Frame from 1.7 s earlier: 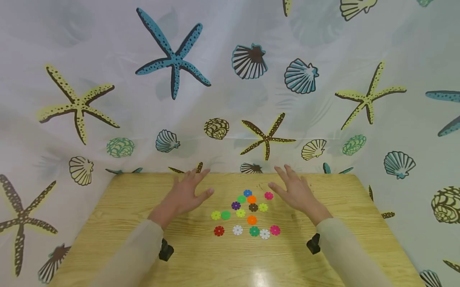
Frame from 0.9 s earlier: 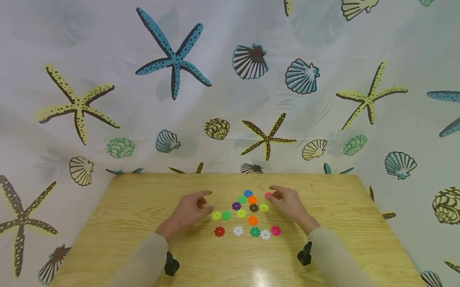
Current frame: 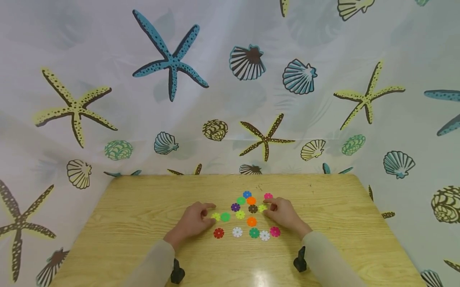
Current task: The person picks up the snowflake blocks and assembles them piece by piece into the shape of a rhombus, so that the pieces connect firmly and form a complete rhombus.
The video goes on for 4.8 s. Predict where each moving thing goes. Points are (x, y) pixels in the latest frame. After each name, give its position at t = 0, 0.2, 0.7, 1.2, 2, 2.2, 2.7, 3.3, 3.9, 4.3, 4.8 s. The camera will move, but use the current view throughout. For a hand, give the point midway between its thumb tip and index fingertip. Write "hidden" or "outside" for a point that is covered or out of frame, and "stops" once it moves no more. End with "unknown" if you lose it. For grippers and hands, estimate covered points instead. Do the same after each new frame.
yellow snowflake block: (216, 217) (216, 216) (215, 216) (213, 216) (214, 214) (214, 212) (220, 202) (226, 197) (231, 196) (234, 196) (235, 196)
yellow snowflake block: (262, 208) (262, 209) (262, 208) (264, 208) (265, 208) (264, 208) (258, 200) (254, 196) (248, 195) (244, 195) (242, 196)
left hand: (206, 206) (206, 207) (207, 208) (205, 209) (206, 207) (206, 205) (210, 194) (214, 190) (218, 188) stops
right hand: (248, 200) (248, 201) (247, 202) (249, 203) (250, 202) (250, 201) (246, 193) (241, 190) (235, 190) (233, 191) (231, 191)

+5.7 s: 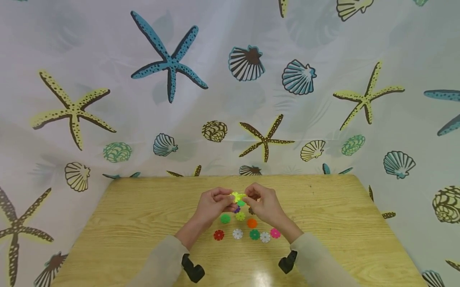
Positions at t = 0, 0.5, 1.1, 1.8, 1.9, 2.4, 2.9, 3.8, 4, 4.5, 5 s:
yellow snowflake block: (236, 197) (231, 198) (228, 195) (227, 195) (227, 195) (227, 195) (226, 195) (228, 197) stops
orange snowflake block: (252, 223) (252, 223) (252, 223) (251, 223) (251, 223) (252, 222) (253, 214) (249, 201) (249, 200) stops
right hand: (230, 192) (229, 194) (237, 204) (236, 213) (236, 213) (237, 213) (240, 203) (236, 192) (236, 191) stops

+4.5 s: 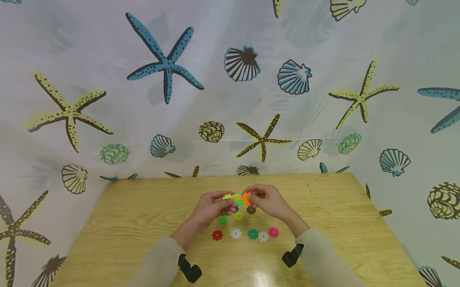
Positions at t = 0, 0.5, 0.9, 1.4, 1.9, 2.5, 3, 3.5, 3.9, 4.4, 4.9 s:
yellow snowflake block: (227, 197) (228, 197) (228, 197) (228, 197) (229, 197) (224, 200) (220, 197) (219, 197) stops
yellow snowflake block: (236, 198) (237, 198) (237, 197) (236, 197) (237, 197) (232, 199) (230, 196) (228, 195) stops
orange snowflake block: (246, 199) (244, 198) (244, 198) (242, 197) (243, 197) (240, 198) (239, 195) (237, 195) stops
right hand: (233, 189) (231, 189) (231, 187) (229, 187) (230, 187) (229, 189) (237, 191) (239, 199) (238, 201) stops

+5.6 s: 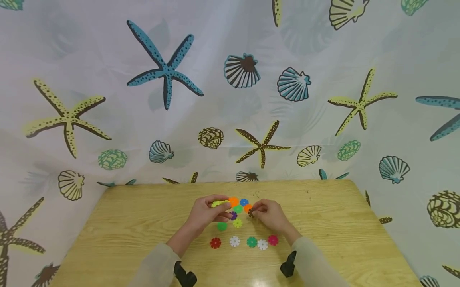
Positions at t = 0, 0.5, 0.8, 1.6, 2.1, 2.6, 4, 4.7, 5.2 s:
yellow snowflake block: (215, 204) (215, 204) (216, 204) (217, 204) (218, 204) (218, 204) (216, 206) (224, 224) (221, 219)
yellow snowflake block: (224, 202) (224, 203) (224, 203) (226, 202) (227, 201) (227, 201) (225, 203) (228, 219) (224, 214)
brown snowflake block: (252, 212) (250, 203) (249, 200) (246, 196) (244, 198) (243, 198) (241, 199) (238, 204) (235, 201)
right hand: (239, 204) (237, 195) (236, 193) (235, 191) (233, 191) (233, 192) (230, 194) (227, 196) (233, 196)

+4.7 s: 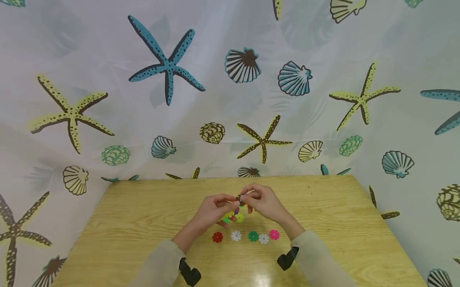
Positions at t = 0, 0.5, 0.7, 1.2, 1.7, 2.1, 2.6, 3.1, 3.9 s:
yellow snowflake block: (230, 214) (226, 209) (224, 207) hidden hidden hidden hidden hidden hidden
orange snowflake block: (233, 200) (231, 203) (230, 202) (226, 196) stops
brown snowflake block: (239, 199) (236, 195) (235, 195) (233, 192) stops
dark green snowflake block: (253, 236) (253, 236) (253, 236) (253, 236) (253, 236) (252, 235) (253, 234) (253, 232) (251, 204)
left hand: (227, 196) (221, 191) (219, 189) stops
right hand: (228, 191) (235, 191) (236, 195) (238, 207) (238, 218) (237, 223) (237, 225) (237, 223) (238, 197)

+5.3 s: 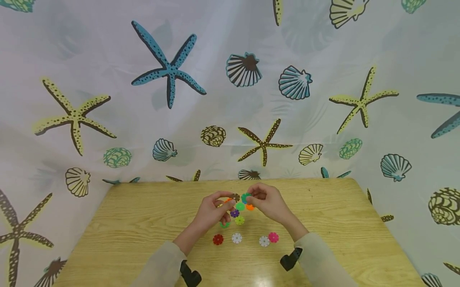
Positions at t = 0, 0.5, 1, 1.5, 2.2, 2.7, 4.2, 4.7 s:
yellow snowflake block: (221, 205) (222, 207) (221, 207) (220, 208) (225, 221) (221, 219) stops
brown snowflake block: (235, 198) (236, 199) (235, 198) (234, 198) (229, 199) (226, 200) stops
dark green snowflake block: (246, 198) (243, 198) (241, 198) (239, 197) (239, 201) (235, 199) stops
right hand: (233, 192) (231, 193) (230, 193) (229, 194) (228, 196) (228, 205) (227, 213) (228, 213)

